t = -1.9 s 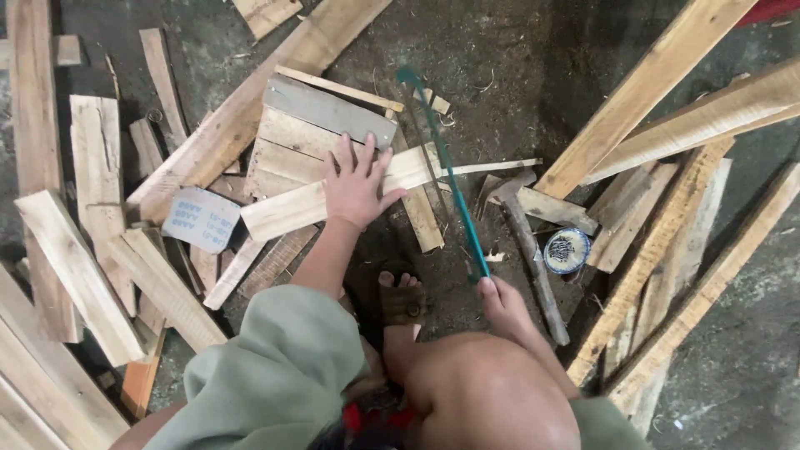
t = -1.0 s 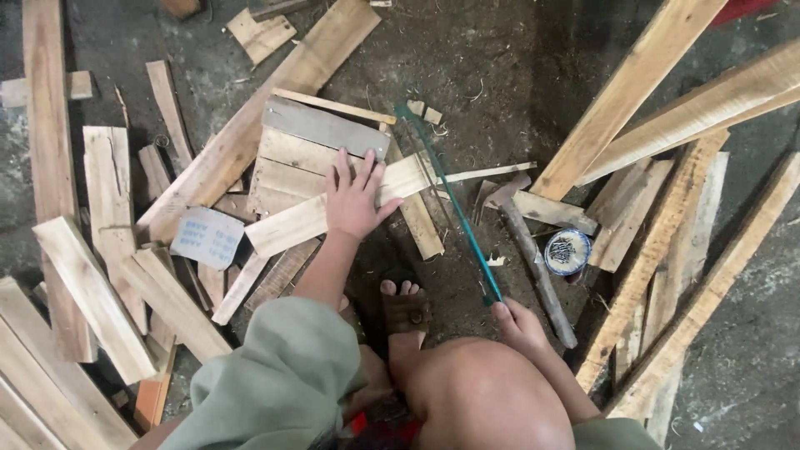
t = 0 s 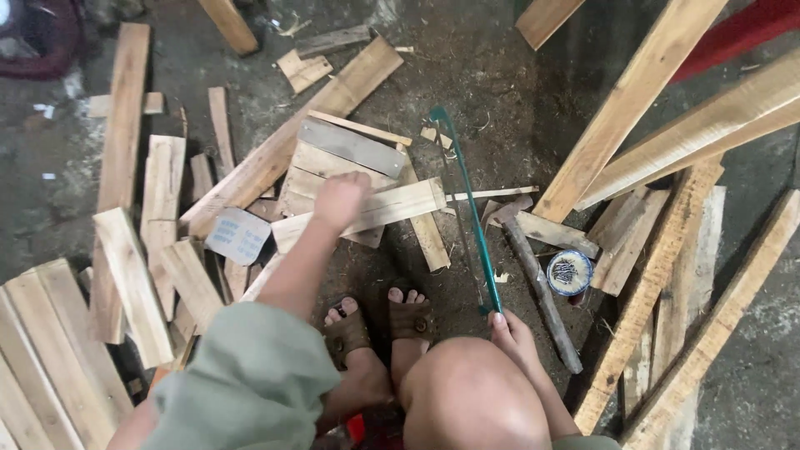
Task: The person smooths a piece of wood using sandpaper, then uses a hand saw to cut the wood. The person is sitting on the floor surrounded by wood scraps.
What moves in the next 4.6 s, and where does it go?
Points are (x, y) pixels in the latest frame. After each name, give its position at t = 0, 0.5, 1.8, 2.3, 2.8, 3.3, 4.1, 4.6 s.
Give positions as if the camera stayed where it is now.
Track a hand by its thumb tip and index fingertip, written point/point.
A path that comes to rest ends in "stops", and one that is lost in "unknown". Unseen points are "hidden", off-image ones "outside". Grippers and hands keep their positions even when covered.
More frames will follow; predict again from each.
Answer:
teal hacksaw: (474, 221) (481, 227) (438, 178) (452, 213) (433, 172) (441, 182) (446, 197) (420, 170)
left hand: (361, 190)/(359, 191) (221, 213)/(202, 183) (389, 188)/(362, 165) (393, 191)/(375, 170) (392, 190)/(376, 171) (391, 193)/(381, 175) (391, 194)/(383, 178) (413, 213)/(386, 175)
right hand: (497, 313)/(490, 328) (507, 287)/(496, 304) (467, 261)/(460, 274) (482, 297)/(479, 314) (462, 250)/(460, 270) (468, 264)/(467, 285) (477, 274)/(476, 296) (464, 245)/(467, 265)

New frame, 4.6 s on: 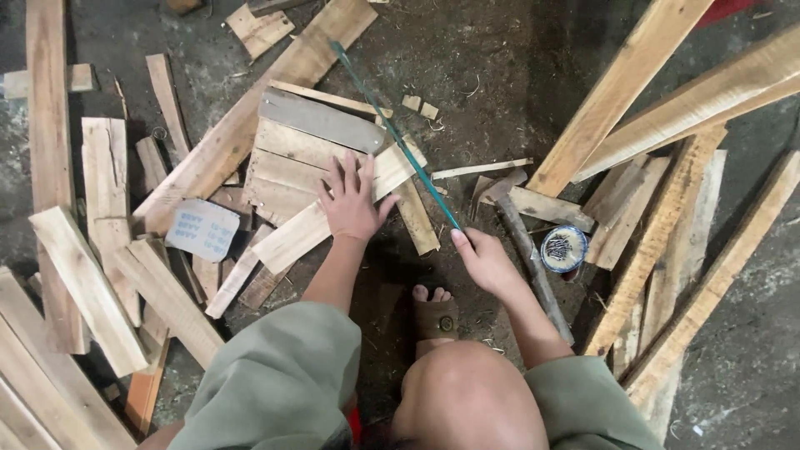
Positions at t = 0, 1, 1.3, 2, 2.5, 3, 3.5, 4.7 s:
teal hacksaw: (405, 150) (445, 204) (446, 195) (435, 196) (457, 215) (442, 213) (462, 205) (450, 225)
left hand: (400, 197)/(367, 157) (396, 198)/(377, 161) (394, 194)/(376, 159) (395, 191)/(375, 158) (397, 197)/(384, 162) (396, 193)/(386, 162) (398, 196)/(386, 163) (404, 195)/(371, 160)
right hand: (458, 234)/(461, 254) (491, 289)/(498, 311) (499, 280)/(496, 297) (486, 286)/(489, 304) (501, 303)/(498, 319) (482, 299)/(484, 316) (506, 289)/(508, 313) (485, 309)/(487, 316)

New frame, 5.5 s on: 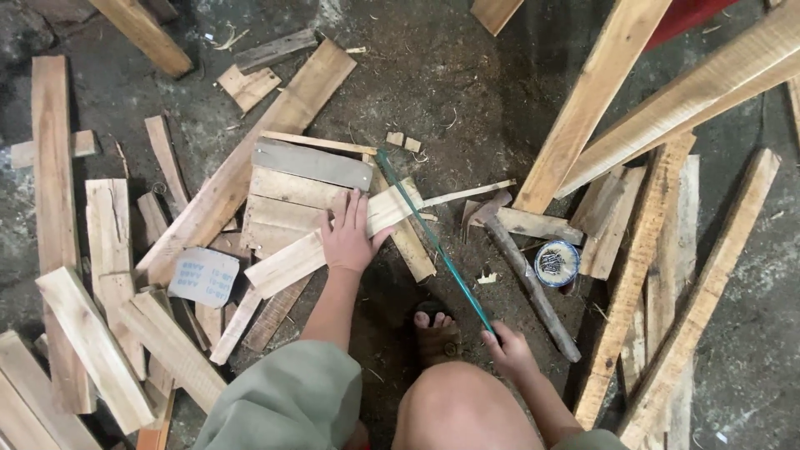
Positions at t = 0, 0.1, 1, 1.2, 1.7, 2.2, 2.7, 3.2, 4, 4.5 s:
teal hacksaw: (442, 254) (440, 252) (442, 236) (422, 210) (403, 183) (391, 174) (439, 230) (463, 193) (500, 213) (483, 201)
left hand: (393, 229)/(363, 194) (393, 228)/(363, 195) (391, 228)/(362, 195) (391, 227)/(361, 194) (389, 223)/(358, 194) (387, 223)/(357, 194) (389, 231)/(365, 194) (389, 229)/(363, 195) (391, 231)/(364, 196) (394, 252)/(373, 212)
right hand: (483, 332)/(484, 336) (480, 331)/(480, 327) (476, 321)/(473, 336) (459, 294)/(458, 307) (454, 260)/(454, 275) (444, 251)/(446, 266) (488, 311)/(485, 323) (488, 290)/(481, 300) (511, 283)/(528, 276) (437, 203)/(438, 201)

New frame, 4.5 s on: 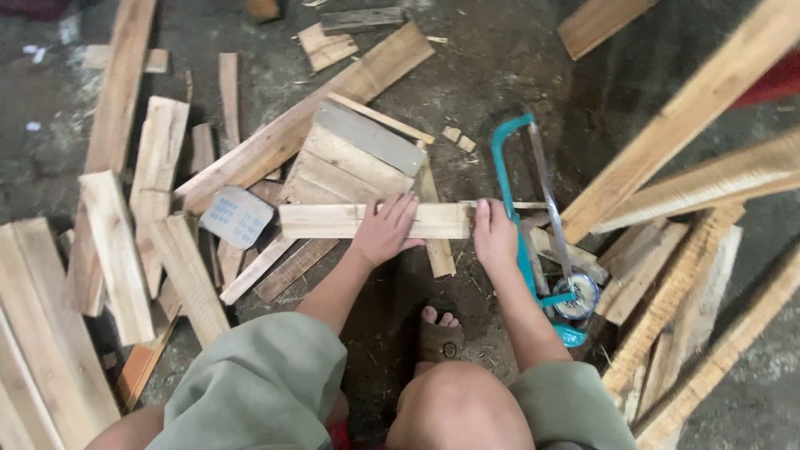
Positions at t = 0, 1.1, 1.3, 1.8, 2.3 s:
short pale wooden plank: (380, 221) (399, 236) (394, 232) (402, 230) (420, 249)
left hand: (426, 241)/(418, 197) (415, 220)/(399, 223) (408, 218)/(396, 227) (424, 216)/(404, 210) (415, 230)/(430, 226)
right hand: (482, 205)/(481, 204) (495, 185)/(490, 214) (485, 188)/(489, 216) (491, 174)/(488, 200) (482, 166)/(496, 190)

